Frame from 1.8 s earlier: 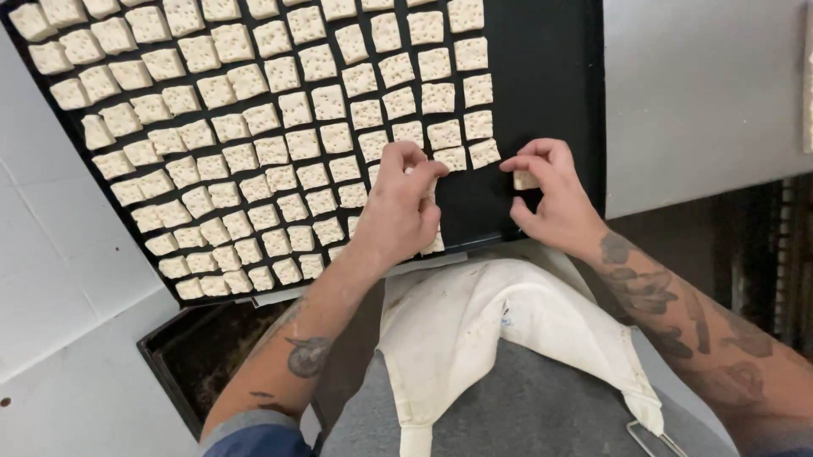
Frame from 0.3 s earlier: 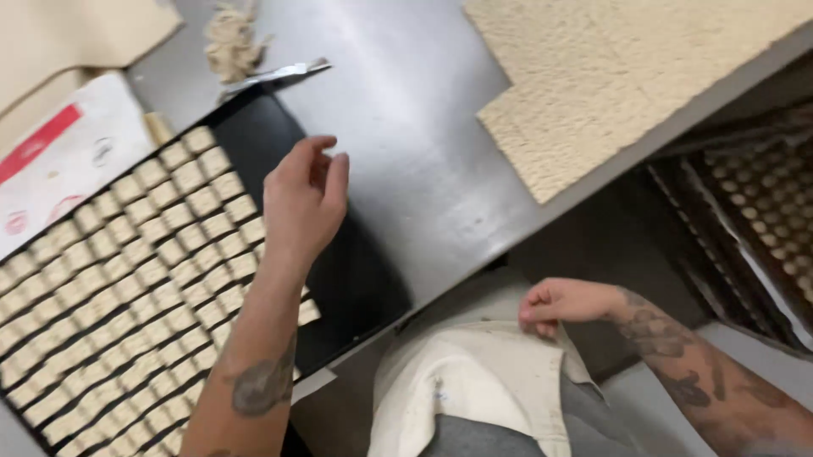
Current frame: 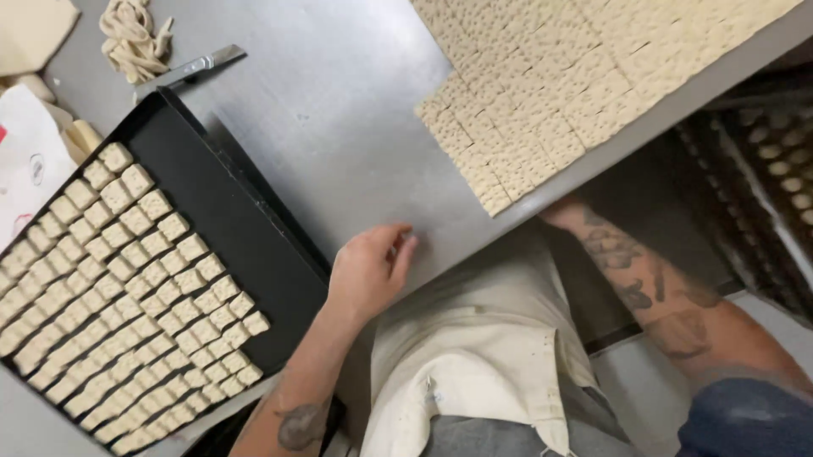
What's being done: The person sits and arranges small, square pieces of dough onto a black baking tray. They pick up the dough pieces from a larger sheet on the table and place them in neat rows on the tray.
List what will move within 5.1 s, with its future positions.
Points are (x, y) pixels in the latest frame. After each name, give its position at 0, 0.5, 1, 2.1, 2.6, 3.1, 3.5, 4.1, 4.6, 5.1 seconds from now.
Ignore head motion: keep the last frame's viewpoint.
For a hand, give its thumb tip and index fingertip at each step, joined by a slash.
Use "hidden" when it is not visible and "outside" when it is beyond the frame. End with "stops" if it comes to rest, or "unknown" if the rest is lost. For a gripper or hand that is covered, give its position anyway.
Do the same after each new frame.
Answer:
stack of dough squares: hidden hidden hidden hidden hidden (448, 104) (462, 132) (481, 165) (331, 291) (261, 351)
stack of dough squares: hidden hidden hidden hidden hidden (465, 99) (476, 122) (502, 150) (428, 218) (282, 344)
left hand: (413, 246)/(410, 233) (382, 416)/(381, 439) (446, 358)/(431, 332) (229, 314)/(230, 311) (187, 334)/(147, 297) (454, 122)/(440, 104) (472, 140)/(458, 121) (492, 170)/(475, 149) (338, 310)/(335, 260) (264, 359)/(261, 354)
right hand: (509, 224)/(516, 223) (527, 285)/(556, 304) (434, 364)/(453, 354) (263, 299)/(261, 293) unknown

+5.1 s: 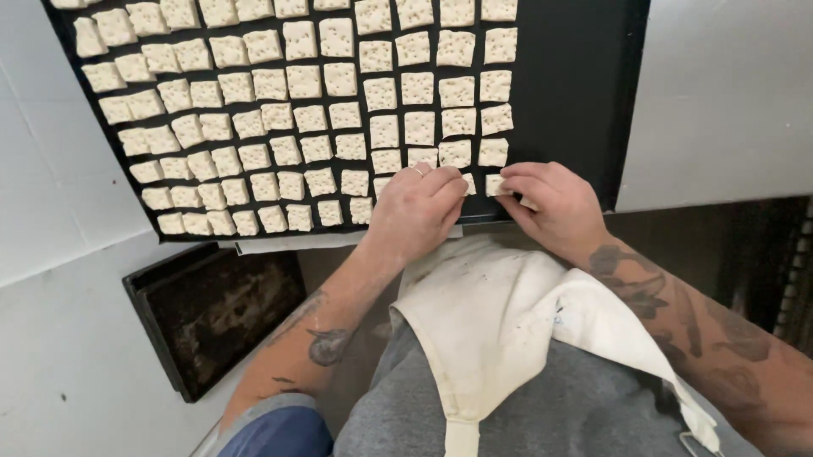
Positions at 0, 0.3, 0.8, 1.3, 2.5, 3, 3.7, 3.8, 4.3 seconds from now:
stack of dough squares: (466, 184) (461, 182) (449, 217) (461, 209) outside hidden hidden hidden hidden
stack of dough squares: (503, 188) (488, 181) (503, 215) (489, 206) outside stops
left hand: (463, 195)/(464, 188) (447, 194)/(459, 185) (454, 234)/(439, 211) (451, 218)/(456, 213) outside outside outside outside outside
right hand: (503, 194)/(500, 179) (494, 190)/(488, 188) (495, 223)/(496, 191) (495, 213)/(496, 206) outside outside outside outside outside

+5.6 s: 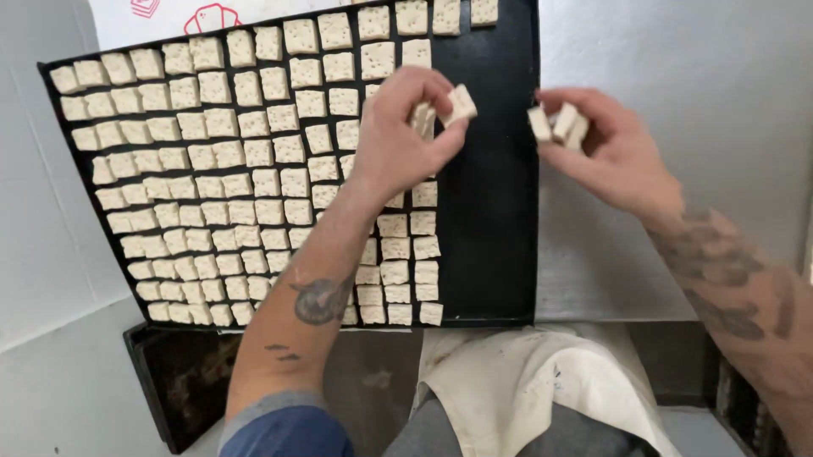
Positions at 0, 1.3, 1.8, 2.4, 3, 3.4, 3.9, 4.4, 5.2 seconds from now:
stack of dough squares: (442, 110) (429, 115) (458, 126) hidden hidden hidden hidden hidden hidden
stack of dough squares: (559, 124) (506, 120) (483, 124) stops
stack of dough squares: hidden hidden hidden outside outside outside outside (719, 187) (406, 168)
stack of dough squares: hidden hidden hidden outside outside outside outside outside (550, 248)
left hand: (460, 123)/(446, 117) (427, 135)/(448, 102) (463, 158)/(464, 132) outside outside outside outside (776, 199)/(752, 163) (429, 176)/(417, 147)
right hand: (545, 150)/(540, 108) (505, 132)/(487, 99) (478, 162)/(477, 135) unknown

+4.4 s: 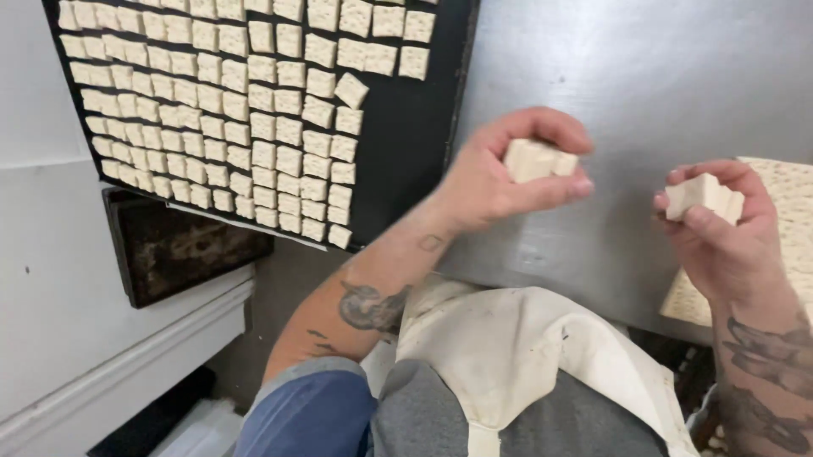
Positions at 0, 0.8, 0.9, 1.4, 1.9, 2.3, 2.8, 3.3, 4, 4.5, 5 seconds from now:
stack of dough squares: (539, 161) (324, 82) (328, 88) (377, 94) (322, 103) (371, 119) (348, 156) (340, 151) (365, 173) hidden hidden
stack of dough squares: (703, 199) (425, 190) (421, 160) (399, 98) (405, 143) (393, 128) (389, 158) (416, 175) (388, 180) stops
left hand: (579, 185)/(577, 147) (345, 96)/(338, 63) (339, 107)/(345, 69) (363, 112)/(368, 96) (332, 126)/(341, 96) (368, 130)/(370, 122) (352, 170)/(351, 141) (340, 159)/(348, 144) (360, 189)/(368, 180) (471, 232)/(480, 207) (756, 186)/(763, 165)
right hand: (688, 215)/(699, 176) (412, 195)/(425, 162) (415, 166)/(422, 130) (416, 114)/(409, 103) (407, 151)/(408, 112) (404, 142)/(400, 136) (394, 170)/(394, 153) (403, 188)/(405, 159) (386, 193)/(389, 184) (567, 245)/(608, 180) (789, 195)/(795, 178)

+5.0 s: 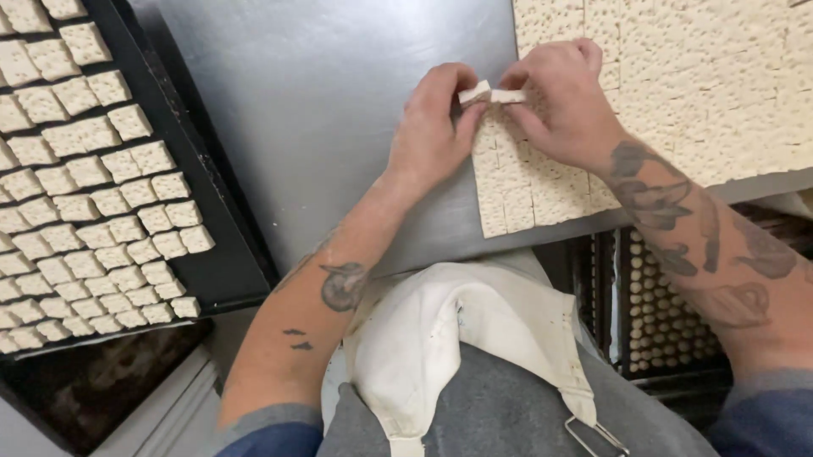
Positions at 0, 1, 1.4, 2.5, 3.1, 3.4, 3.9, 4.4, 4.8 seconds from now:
stack of dough squares: (475, 93) (496, 171) (486, 184) (191, 270) (168, 305) (191, 292) (192, 321) (163, 325) (187, 308)
stack of dough squares: (507, 95) (521, 164) (525, 165) (227, 261) (230, 288) (225, 283) (246, 307) (232, 302) (243, 295)
left hand: (479, 112)/(474, 93) (505, 185)/(501, 147) (499, 205)/(487, 156) (190, 280)/(194, 270) (186, 311)/(166, 297) (191, 302)/(192, 291) (203, 329)/(195, 305) (182, 324)/(174, 317) (191, 316)/(193, 313)
right hand: (512, 107)/(505, 92) (520, 176)/(515, 143) (529, 191)/(524, 137) (252, 273)/(222, 263) (232, 288)/(221, 282) (233, 290)/(227, 288) (245, 310)/(228, 302) (232, 314)/(228, 306) (251, 298)/(252, 296)

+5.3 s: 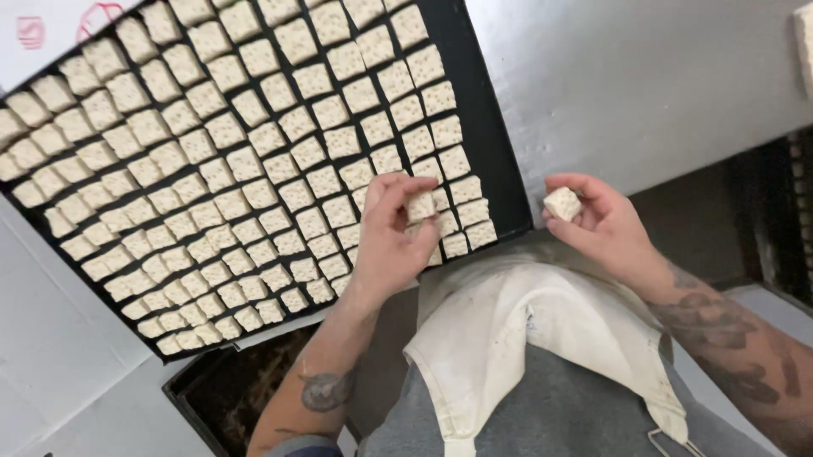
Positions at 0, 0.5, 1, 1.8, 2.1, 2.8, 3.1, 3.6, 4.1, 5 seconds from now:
stack of dough squares: (420, 206) outside hidden hidden hidden hidden hidden hidden hidden hidden
stack of dough squares: (561, 203) (586, 195) (495, 36) hidden hidden hidden hidden hidden hidden hidden
stack of dough squares: hidden hidden hidden outside outside outside outside outside outside (641, 157)
left hand: (430, 219)/(434, 177) outside outside (494, 7)/outside (804, 71)/(802, 12) outside outside outside outside outside
right hand: (546, 227)/(549, 181) (575, 211)/(567, 179) (498, 54)/(491, 22) (536, 88)/(519, 64) outside outside outside outside outside (645, 163)/(608, 135)

